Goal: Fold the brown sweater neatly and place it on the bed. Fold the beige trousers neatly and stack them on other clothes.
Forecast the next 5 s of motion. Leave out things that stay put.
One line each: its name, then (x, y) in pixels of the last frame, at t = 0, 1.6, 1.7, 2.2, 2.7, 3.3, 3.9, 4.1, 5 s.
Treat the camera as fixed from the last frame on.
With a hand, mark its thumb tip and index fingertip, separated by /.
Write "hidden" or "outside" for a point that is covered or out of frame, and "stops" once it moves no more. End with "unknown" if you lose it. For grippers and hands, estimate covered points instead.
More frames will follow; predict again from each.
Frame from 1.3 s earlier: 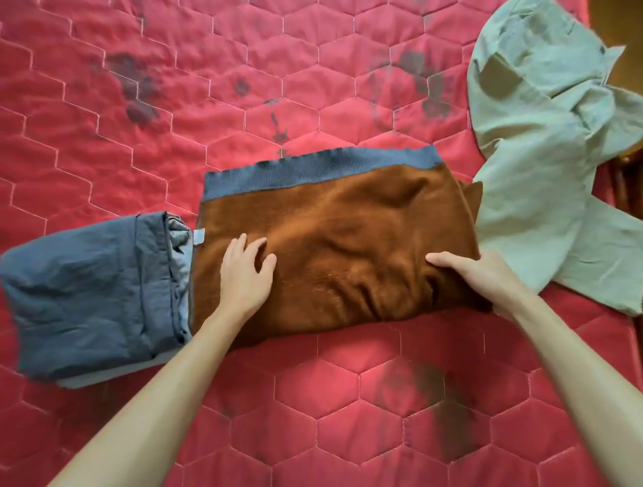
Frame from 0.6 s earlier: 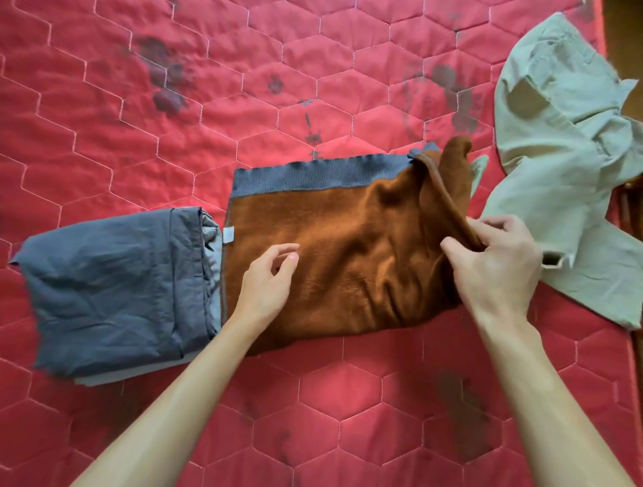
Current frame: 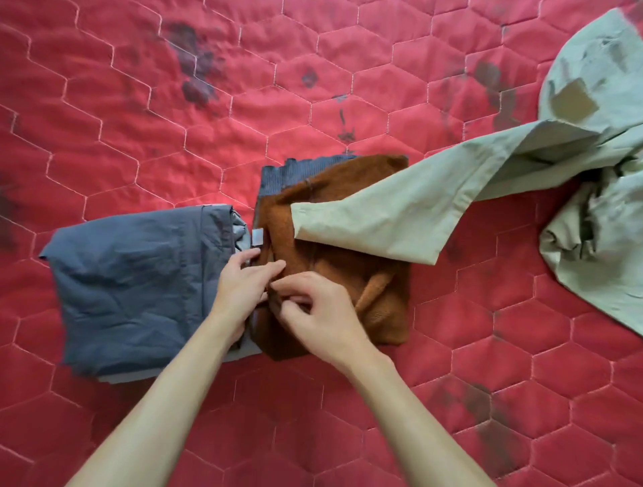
brown sweater: (337, 261) (395, 434) (397, 450) outside outside (137, 283) (154, 283) (156, 283) (164, 276)
left hand: (285, 260)/(265, 252) (370, 477)/(348, 444) outside/(349, 462) unknown
right hand: (291, 304)/(271, 289) outside/(424, 461) outside/(426, 471) outside (91, 474)/(66, 418) (149, 292)/(155, 247) (214, 322)/(228, 327) (212, 325)/(223, 328) (186, 249)/(192, 209)

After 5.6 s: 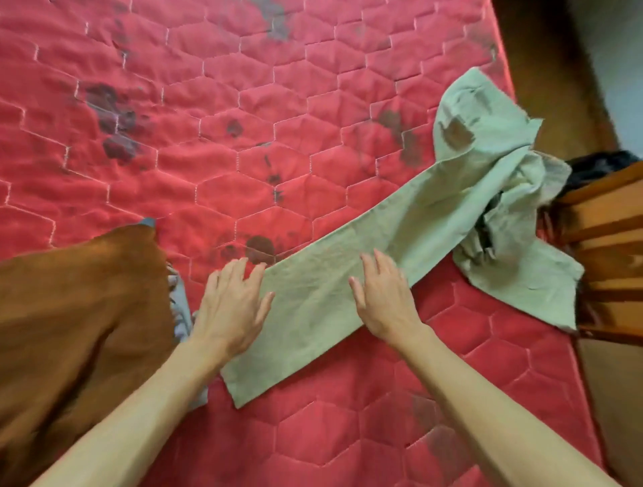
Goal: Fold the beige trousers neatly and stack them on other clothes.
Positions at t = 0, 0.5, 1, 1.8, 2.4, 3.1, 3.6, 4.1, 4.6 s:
beige trousers: (457, 206) (477, 218) (492, 222) (497, 303) (429, 305) hidden hidden hidden hidden
left hand: (269, 293)/(253, 276) (383, 302)/(370, 291) (393, 306)/(384, 306) (415, 275)/(364, 275) (384, 227)/(339, 230) unknown
right hand: (353, 280)/(367, 259) (414, 287)/(410, 275) (449, 293)/(442, 288) (438, 408)/(452, 416) (473, 238)/(472, 247) unknown

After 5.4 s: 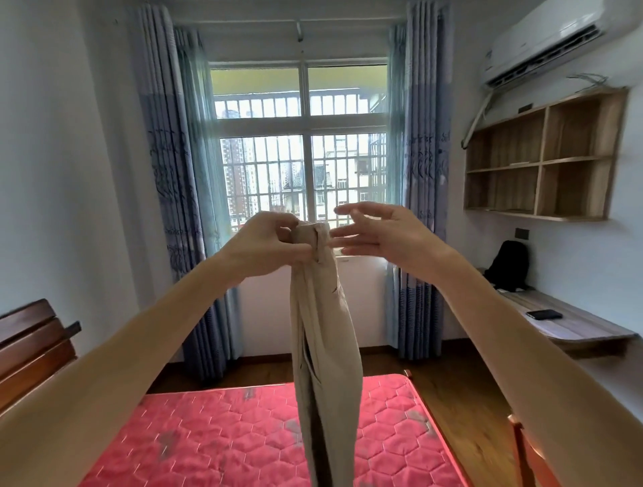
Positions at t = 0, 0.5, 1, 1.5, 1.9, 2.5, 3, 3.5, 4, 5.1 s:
beige trousers: (325, 356) (313, 353) (318, 341) (325, 340) (309, 308) (323, 409) outside outside outside outside
left hand: (316, 257)/(311, 243) (279, 263)/(283, 244) (256, 238)/(265, 218) (255, 246)/(264, 242) (249, 197)/(266, 192) (257, 368)/(275, 357) outside outside outside outside
right hand: (346, 221)/(335, 215) (362, 275)/(376, 262) (362, 269)/(357, 240) (350, 251)/(355, 254) (354, 217)/(358, 221) (371, 370)/(373, 376) outside outside outside outside

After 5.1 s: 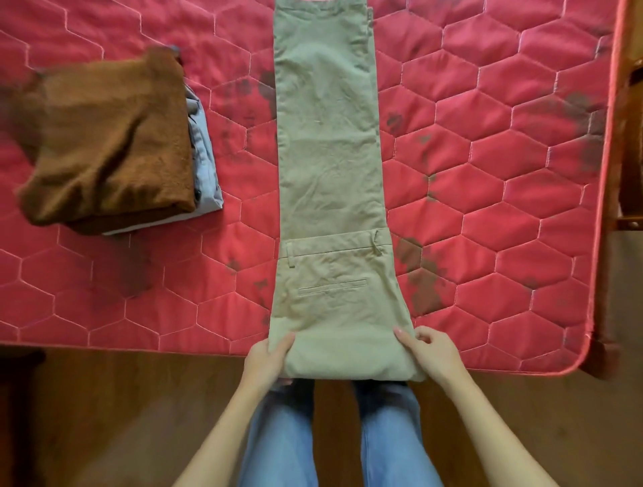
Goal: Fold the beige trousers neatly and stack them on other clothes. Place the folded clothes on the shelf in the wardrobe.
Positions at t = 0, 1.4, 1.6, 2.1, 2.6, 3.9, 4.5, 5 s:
brown sweater: (111, 141) (111, 141) (111, 141) (111, 141) (111, 141) (111, 141) (57, 194) hidden
beige trousers: (334, 216) (333, 200) (333, 238) (319, 176) (321, 150) (112, 140) (37, 96) hidden
left hand: (292, 333)/(292, 344) (303, 254)/(293, 281) (298, 294)/(298, 312) (252, 178)/(264, 197) (295, 163)/(258, 161) (50, 145)/(79, 172) outside/(27, 136) unknown
right hand: (395, 330)/(414, 351) (362, 242)/(371, 252) (370, 291)/(374, 295) (398, 151)/(382, 164) (354, 170)/(390, 170) (138, 136)/(196, 150) (60, 81)/(96, 114) unknown

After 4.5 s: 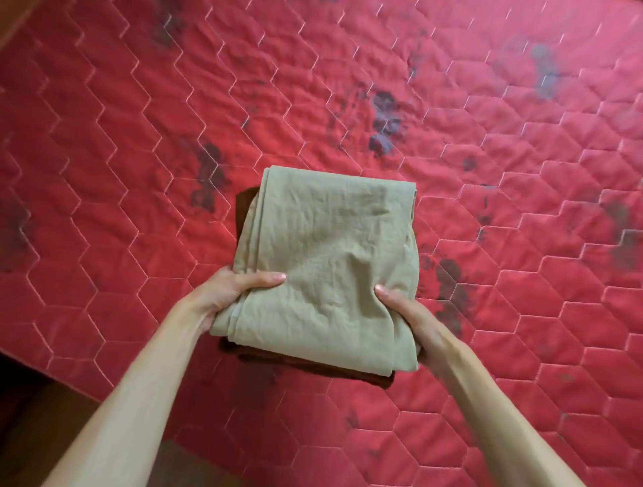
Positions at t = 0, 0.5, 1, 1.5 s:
brown sweater: (306, 365) (285, 364) (165, 376) outside

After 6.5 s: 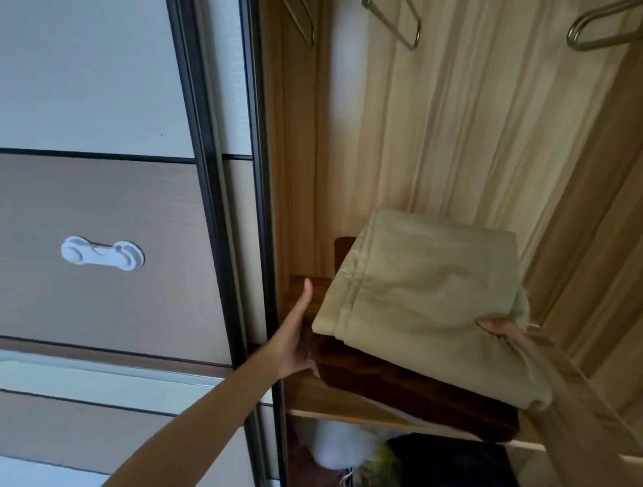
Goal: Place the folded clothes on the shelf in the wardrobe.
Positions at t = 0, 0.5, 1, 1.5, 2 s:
brown sweater: hidden hidden (331, 394) (346, 397) (346, 397)

